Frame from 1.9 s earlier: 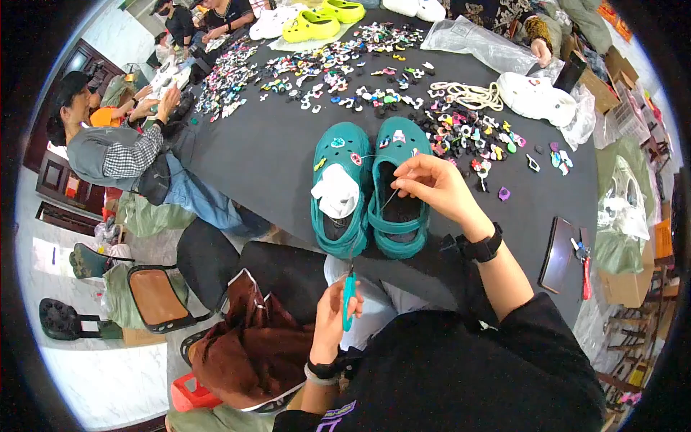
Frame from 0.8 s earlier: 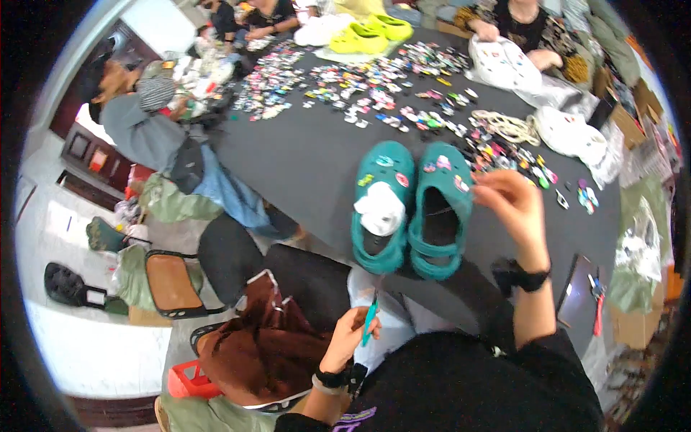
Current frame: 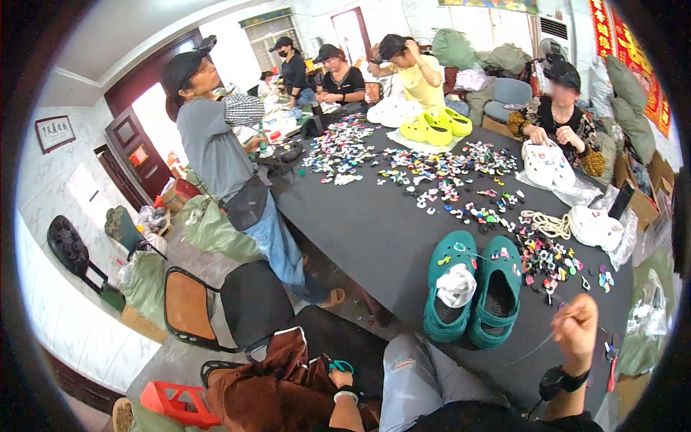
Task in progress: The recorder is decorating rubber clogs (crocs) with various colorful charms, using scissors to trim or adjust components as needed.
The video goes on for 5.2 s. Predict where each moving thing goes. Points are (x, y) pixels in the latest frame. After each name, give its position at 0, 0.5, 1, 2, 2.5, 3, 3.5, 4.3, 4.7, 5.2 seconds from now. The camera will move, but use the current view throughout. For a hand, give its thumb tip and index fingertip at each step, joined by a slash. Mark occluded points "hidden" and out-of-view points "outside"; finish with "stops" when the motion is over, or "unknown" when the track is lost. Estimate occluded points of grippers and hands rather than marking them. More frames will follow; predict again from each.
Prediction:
teal clog with white paper stuffing: (451, 286) (451, 286) (451, 286) (451, 286) (451, 286) (452, 268) (438, 269) (461, 270) (447, 268) (457, 256)
teal clog without stuffing: (497, 292) (497, 292) (497, 292) (497, 292) (497, 292) (499, 289) (499, 289) (500, 299) (497, 299) (491, 306)
thin clear plastic tie: (536, 347) (417, 363) (405, 409) hidden hidden hidden hidden hidden hidden hidden
left hand: (348, 370)/(338, 368) (335, 371)/(328, 363) (412, 416)/(411, 406) outside (366, 413)/(366, 405) (476, 298)/(460, 270) (464, 303)/(443, 296) (474, 291)/(477, 261) (468, 297)/(454, 284) (454, 290)/(457, 279)
right hand: (563, 320)/(568, 314) (427, 364)/(422, 352) (417, 414)/(411, 412) (469, 359)/(454, 337) (535, 269)/(535, 258) (510, 286)/(514, 269) (504, 288)/(511, 271) (510, 285)/(511, 274) (508, 286)/(510, 274) (513, 281)/(510, 288)

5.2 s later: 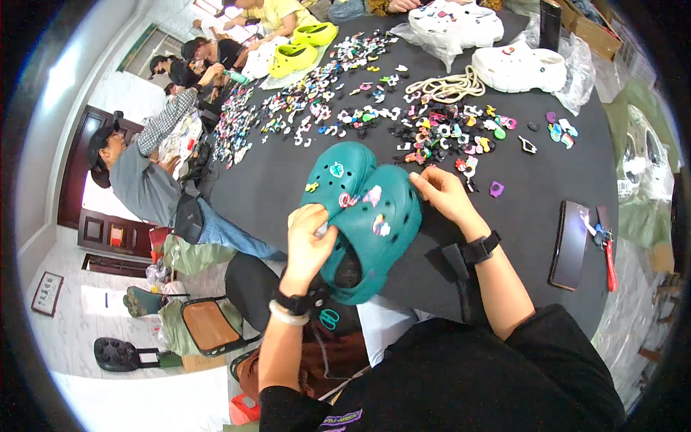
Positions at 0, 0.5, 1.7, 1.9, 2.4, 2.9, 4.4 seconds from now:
teal clog with white paper stuffing: (333, 184) (371, 222) (363, 217) (361, 216) (359, 216) (361, 214) (357, 218)
teal clog without stuffing: (373, 230) (336, 259) (312, 242) (312, 242) (309, 244) (305, 246) (312, 242)
left hand: (331, 227)/(326, 216) (317, 226)/(334, 218) (357, 289)/(295, 255) (355, 287)/(297, 257) (355, 290)/(296, 252) (352, 287)/(298, 253) (328, 270)/(297, 258)
right hand: (410, 181)/(418, 186) (392, 209)/(389, 192) unknown

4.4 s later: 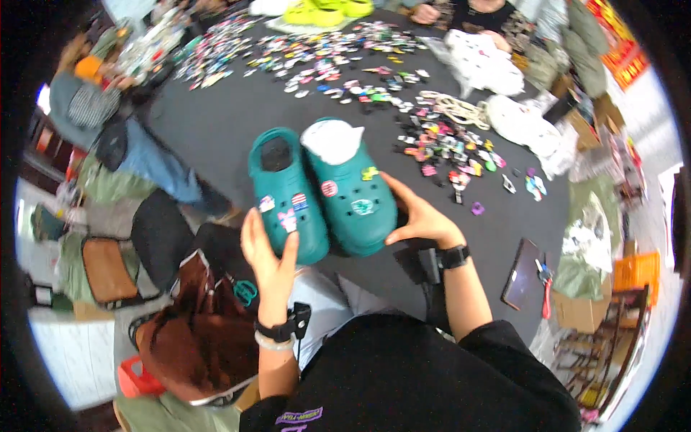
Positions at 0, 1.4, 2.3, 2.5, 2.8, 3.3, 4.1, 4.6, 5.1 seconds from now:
green and white striped charm: hidden (429, 172) (430, 166) (427, 163) (399, 184) (331, 237) (311, 234) (266, 250) (277, 219)
pink and yellow charm with black back: hidden hidden hidden (442, 175) (421, 192) (361, 241) hidden hidden (420, 186)
right hand: (385, 246)/(381, 174) (435, 170)/(436, 166) (426, 177)/(434, 152) (423, 173)/(429, 150) (397, 200)/(400, 165) (358, 262)/(354, 213) (425, 199)/(431, 177) stops

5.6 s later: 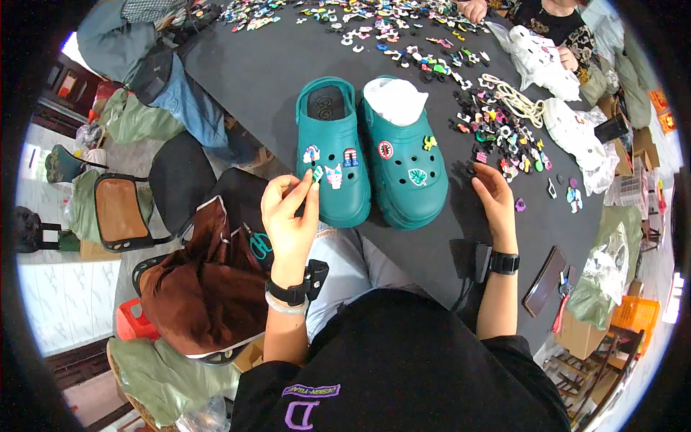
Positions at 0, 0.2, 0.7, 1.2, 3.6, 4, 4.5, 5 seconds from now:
pink and yellow charm with black back: (469, 168) (469, 168) (469, 168) (467, 174) (459, 169) (447, 171) (440, 172) (433, 174)
left hand: (315, 189)/(311, 175) (315, 188)/(312, 174) (319, 185)/(314, 181) (351, 205)/(324, 180) (344, 210)/(330, 173) (404, 220)/(400, 182) (414, 226)/(410, 186) (412, 225)/(409, 184)
right hand: (473, 180)/(476, 164) (473, 180)/(476, 164) (473, 180)/(476, 164) (473, 184)/(474, 169) (461, 178)/(471, 162) (451, 181)/(454, 161) (445, 189)/(444, 172) (440, 188)/(448, 171)

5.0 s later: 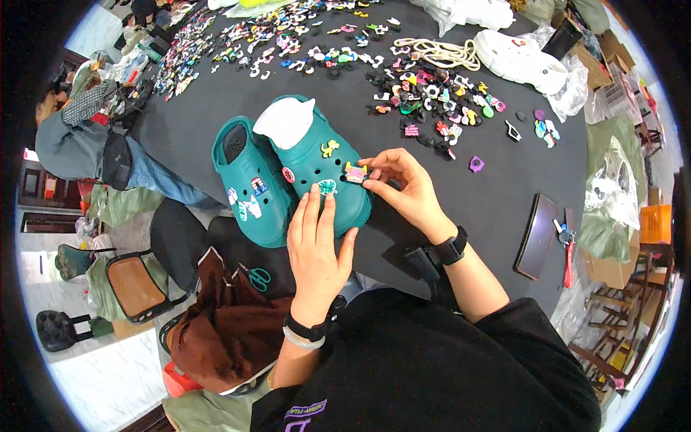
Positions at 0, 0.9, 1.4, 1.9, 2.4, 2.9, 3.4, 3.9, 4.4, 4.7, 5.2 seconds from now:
pink and yellow charm with black back: (355, 173) (312, 171) (316, 165) (318, 168) (318, 167) (312, 164) stops
left hand: (351, 231)/(329, 194) (355, 226)/(325, 191) (325, 194)/(318, 168) (317, 194)/(320, 169) (323, 202)/(318, 175) (256, 207)/(252, 190) (294, 238)/(231, 219) (301, 227)/(237, 211) (251, 166)/(245, 131) (264, 162)/(267, 131) (283, 150)/(274, 156)
right hand: (367, 184)/(370, 164) (331, 179)/(324, 169) (337, 166)/(332, 159) (355, 154)/(349, 144) (349, 162)/(348, 146) (357, 154)/(354, 146) (376, 226)/(354, 148) (368, 223)/(353, 138) (361, 222)/(347, 139) (366, 218)/(354, 140) (362, 213)/(349, 136)

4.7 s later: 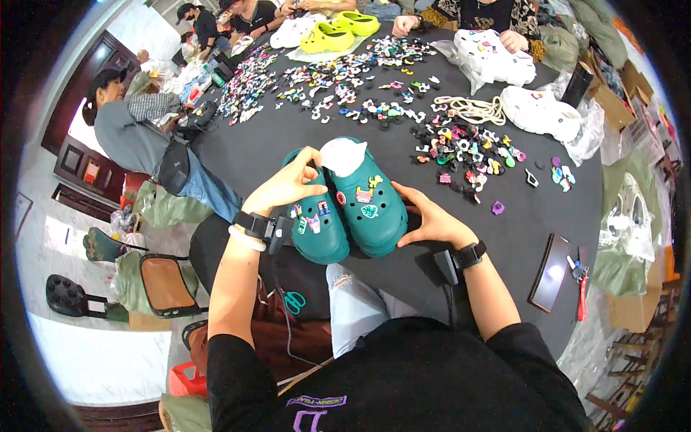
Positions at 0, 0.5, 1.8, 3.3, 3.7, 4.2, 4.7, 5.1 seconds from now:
teal clog with white paper stuffing: (365, 197) (359, 194) (240, 165) hidden hidden hidden hidden hidden
teal clog without stuffing: (315, 208) (310, 208) (271, 157) stops
pale green woven sack: hidden hidden (554, 381) (519, 368) (513, 361) (505, 351) (507, 359) (521, 363)
left hand: (319, 191)/(324, 166) (336, 183)/(328, 188) (319, 201)/(303, 162) (386, 231)/(384, 209) (382, 228)/(381, 206) (375, 226)/(373, 203) unknown
right hand: (400, 247)/(395, 182) (396, 243)/(391, 178) (398, 190)/(392, 178) (484, 354)/(502, 358) (476, 334)/(474, 335) (494, 363)/(495, 360) (471, 359)/(475, 357) (486, 370)/(488, 367)

